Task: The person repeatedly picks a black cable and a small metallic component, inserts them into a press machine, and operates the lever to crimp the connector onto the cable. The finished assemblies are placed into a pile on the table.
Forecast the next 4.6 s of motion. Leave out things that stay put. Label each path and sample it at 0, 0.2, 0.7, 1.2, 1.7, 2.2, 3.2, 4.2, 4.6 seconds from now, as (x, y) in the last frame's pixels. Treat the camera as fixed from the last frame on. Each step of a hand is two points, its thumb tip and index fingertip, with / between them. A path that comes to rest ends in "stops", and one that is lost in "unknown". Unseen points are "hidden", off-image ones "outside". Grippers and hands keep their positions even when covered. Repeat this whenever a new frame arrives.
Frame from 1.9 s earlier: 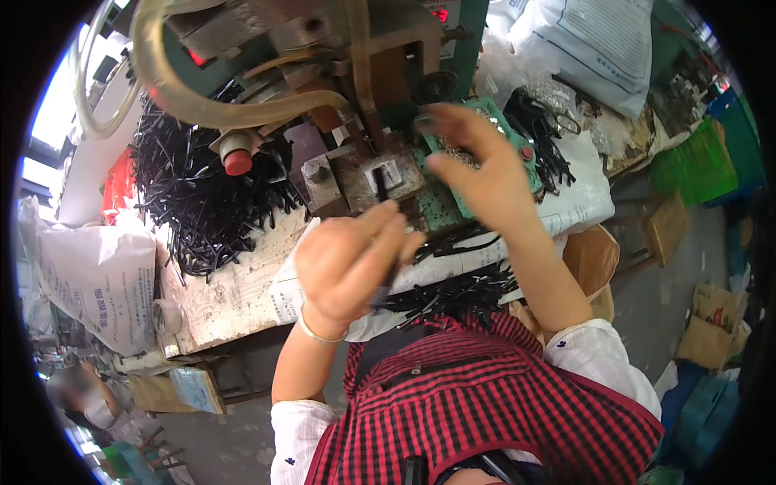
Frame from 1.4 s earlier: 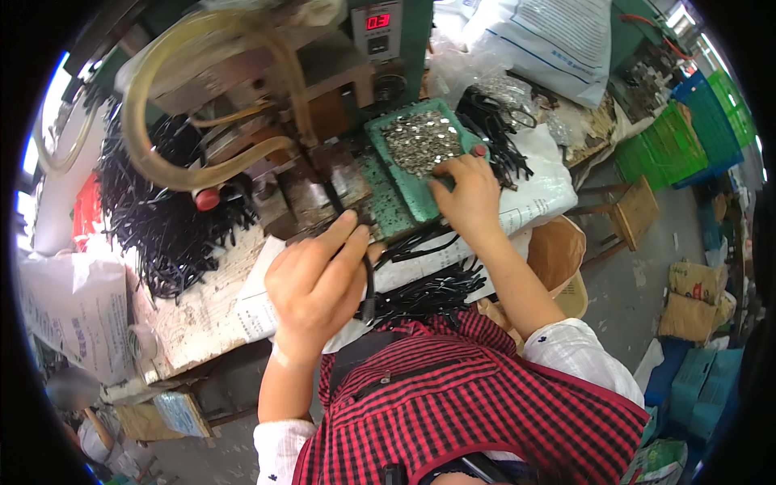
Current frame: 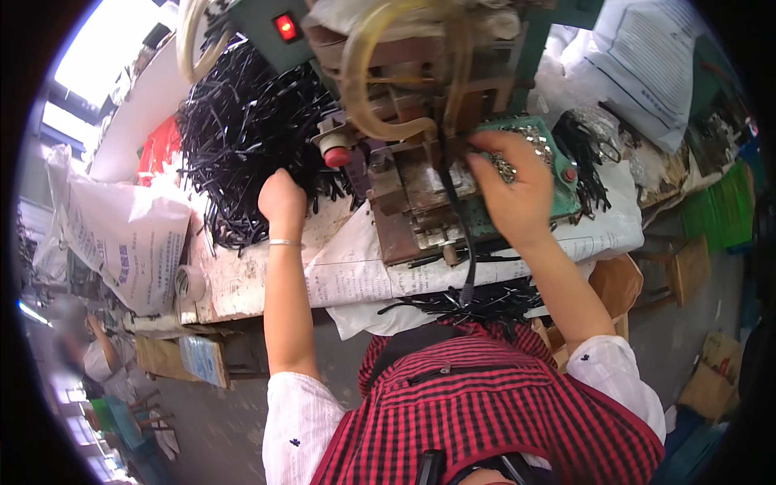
gray plastic strip: hidden hidden (278, 237) (468, 245) (469, 236) (469, 236) (469, 236) hidden hidden
black plastic strip: hidden hidden hidden hidden hidden hidden (315, 248) (464, 236) (464, 236)
left hand: (288, 182)/(285, 183) (287, 202)/(280, 212) (333, 227)/(333, 222) (455, 208)/(463, 202) (421, 274)/(423, 257) (295, 194)/(291, 187) (350, 221)/(338, 209) (452, 266)/(464, 245) (295, 166)/(295, 162)
right hand: (486, 167)/(483, 151) (454, 166)/(469, 135) (526, 190)/(519, 162) (554, 174)/(551, 162) (535, 190)/(538, 188) (537, 178)/(537, 173) (447, 169)/(463, 128) (523, 193)/(526, 190) (531, 193)/(534, 185)

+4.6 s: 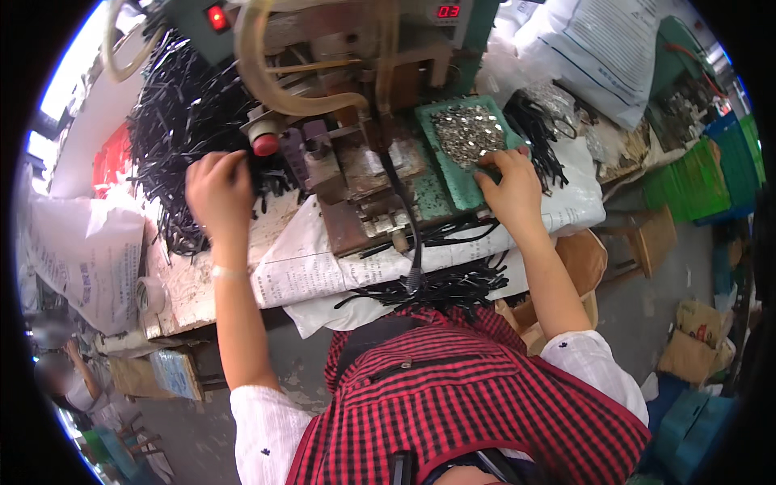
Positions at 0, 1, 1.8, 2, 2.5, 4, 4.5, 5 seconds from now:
black plastic strip: hidden (279, 215) (214, 154) (252, 233) (413, 227) (417, 221) hidden hidden
black plastic strip: hidden hidden hidden hidden hidden (231, 218) (212, 179) (234, 194)
left hand: (243, 158)/(243, 154) (258, 201)/(272, 196) (257, 126)/(234, 115) (310, 176)/(300, 169) (415, 204)/(418, 199) (249, 208)/(244, 207) (236, 151)/(235, 138) (264, 162)/(258, 156)
right hand: (488, 174)/(491, 165) (419, 135)/(422, 124) (386, 150)/(410, 90) (400, 150)/(386, 98) (493, 171)/(495, 164) (459, 152)/(453, 144) (405, 147)/(414, 117) (400, 141)/(406, 119)

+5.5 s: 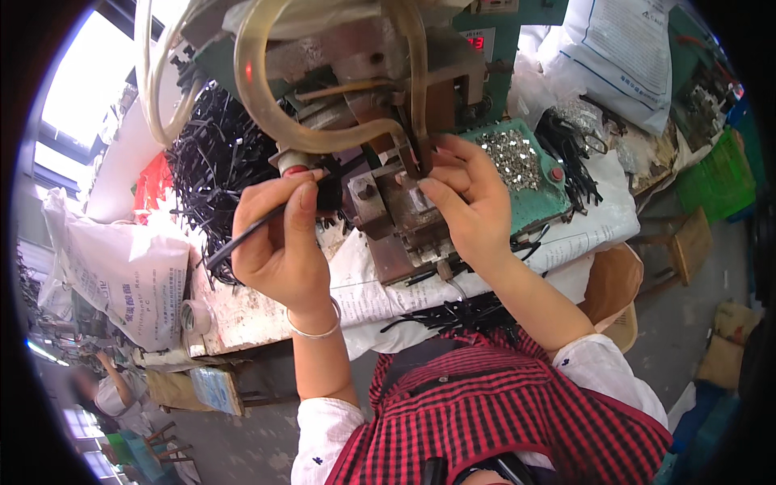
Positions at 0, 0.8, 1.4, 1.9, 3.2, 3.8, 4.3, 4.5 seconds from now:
black plastic strip: (269, 217) (453, 255) (475, 244) (475, 244) hidden hidden hidden hidden
left hand: (307, 184)/(298, 178) (454, 235)/(454, 229) (297, 309)/(286, 303) (287, 242)/(281, 231) (456, 239)/(456, 235) (383, 306)/(380, 294) (305, 253)/(299, 255) (269, 257)/(267, 264)
right hand: (426, 188)/(437, 143) (538, 190)/(535, 181) (530, 193)/(534, 189) (560, 198)/(561, 191) (518, 163)/(525, 124) (540, 196)/(541, 192) (552, 201)/(552, 193) (581, 217)/(581, 209)

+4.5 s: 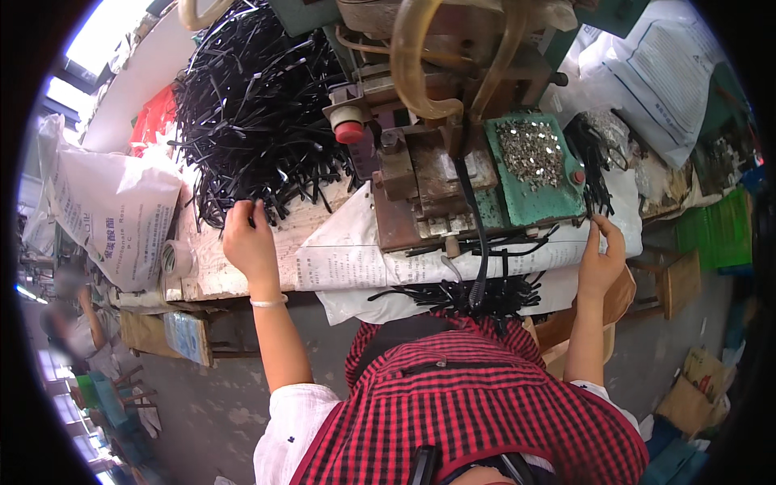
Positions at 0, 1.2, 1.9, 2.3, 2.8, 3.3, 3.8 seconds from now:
black plastic strip: (252, 218) (483, 232) (480, 227) (480, 227) (480, 227) hidden hidden
black plastic strip: hidden hidden hidden hidden (308, 190) (354, 272) (470, 232)
left hand: (263, 203)/(259, 210) (478, 212)/(478, 211) (284, 189)/(282, 182) (295, 174)/(294, 169) (318, 180)/(317, 174) (404, 220)/(394, 210) (475, 217)/(478, 213)
right hand: (592, 224)/(594, 215) (559, 166)/(566, 148) (546, 178)/(545, 169) (575, 210)/(575, 202) (476, 147)/(483, 128) (459, 156)/(480, 112) (538, 188)/(541, 178)

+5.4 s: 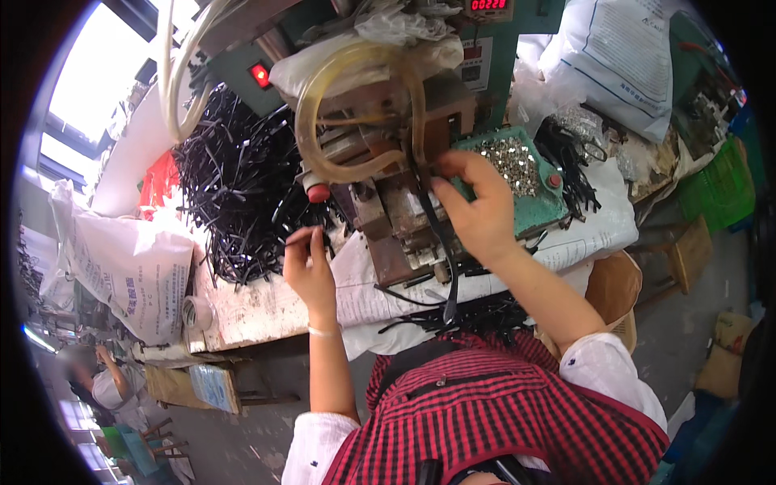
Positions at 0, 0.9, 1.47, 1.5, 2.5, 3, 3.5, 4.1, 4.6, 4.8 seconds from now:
black plastic strip: (307, 245) (436, 257) (403, 237) (403, 237) (403, 237) hidden hidden hidden hidden hidden
black plastic strip: hidden hidden hidden hidden hidden (291, 278) (264, 211) (439, 263) (431, 265) (438, 254)
left hand: (314, 227)/(312, 227) (438, 245)/(441, 243) (312, 205)/(310, 197) (311, 203)/(310, 195) (262, 211)/(265, 206) (287, 274)/(294, 266) (262, 200)/(270, 184) (429, 242)/(435, 231) (426, 250)/(429, 229) (392, 262)/(391, 252)
right hand: (438, 179)/(440, 160) (519, 197)/(521, 186) (484, 191)/(487, 186) (484, 193)/(488, 187) (500, 196)/(506, 192) (492, 173)/(488, 166) (420, 192)/(432, 145) (469, 175)/(465, 129) (511, 203)/(507, 195) (509, 200)/(507, 190)

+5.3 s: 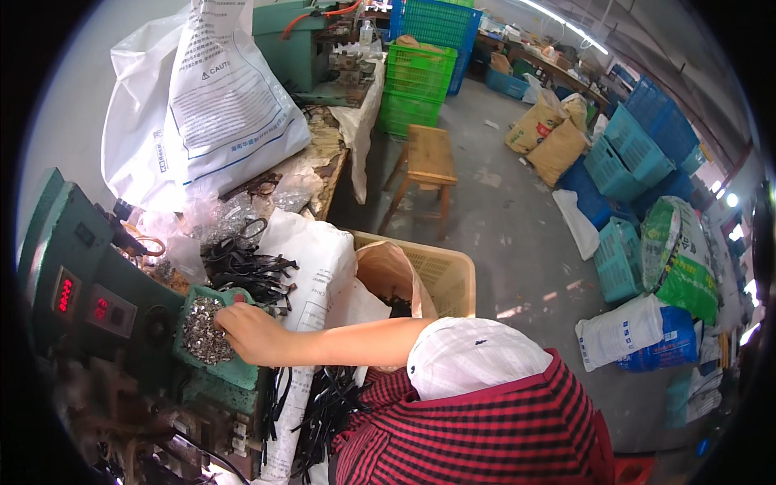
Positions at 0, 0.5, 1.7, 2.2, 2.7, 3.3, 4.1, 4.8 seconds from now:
black plastic strip: hidden outside hidden (221, 451) (224, 448) (221, 446) (221, 446) hidden
black plastic strip: hidden hidden hidden hidden hidden hidden outside (231, 442)
right hand: (230, 335)/(223, 329) (253, 324)/(247, 320) (172, 421)/(142, 400) (196, 328)/(178, 303) (243, 335)/(243, 329) (222, 334)/(218, 327) (180, 399)/(161, 378) (201, 341)/(179, 314)

